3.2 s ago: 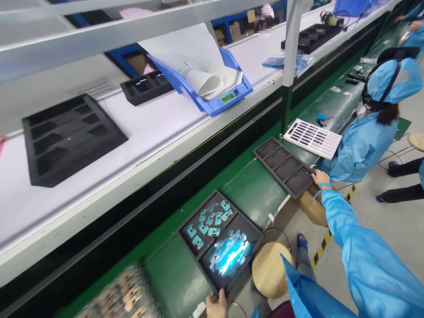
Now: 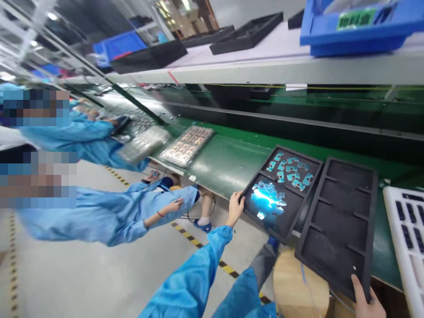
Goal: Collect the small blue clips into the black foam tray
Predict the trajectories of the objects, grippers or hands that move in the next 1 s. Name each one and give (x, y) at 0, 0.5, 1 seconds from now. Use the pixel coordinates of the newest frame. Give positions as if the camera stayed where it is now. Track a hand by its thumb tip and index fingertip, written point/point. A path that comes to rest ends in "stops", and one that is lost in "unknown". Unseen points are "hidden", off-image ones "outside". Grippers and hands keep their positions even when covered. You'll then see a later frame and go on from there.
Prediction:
black tray with blue clips: (281, 192) (279, 191) (304, 197)
empty black foam tray: (341, 221) (317, 213) (244, 179)
left hand: (246, 194)/(245, 192) (263, 200)/(264, 197) (230, 198)/(228, 195)
right hand: (353, 275)/(353, 280) (345, 286)/(340, 277) (311, 228)/(315, 224)

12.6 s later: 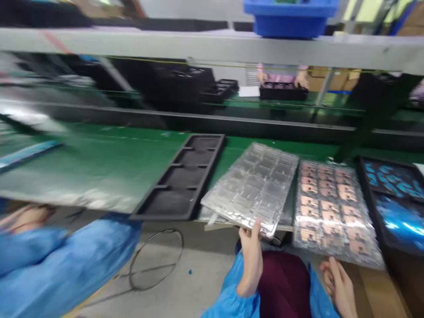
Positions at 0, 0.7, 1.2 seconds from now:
empty clear plastic tray: (253, 185) (260, 194) (264, 191)
left hand: (260, 221)/(252, 223) (280, 236)/(281, 239) (280, 237)/(280, 242)

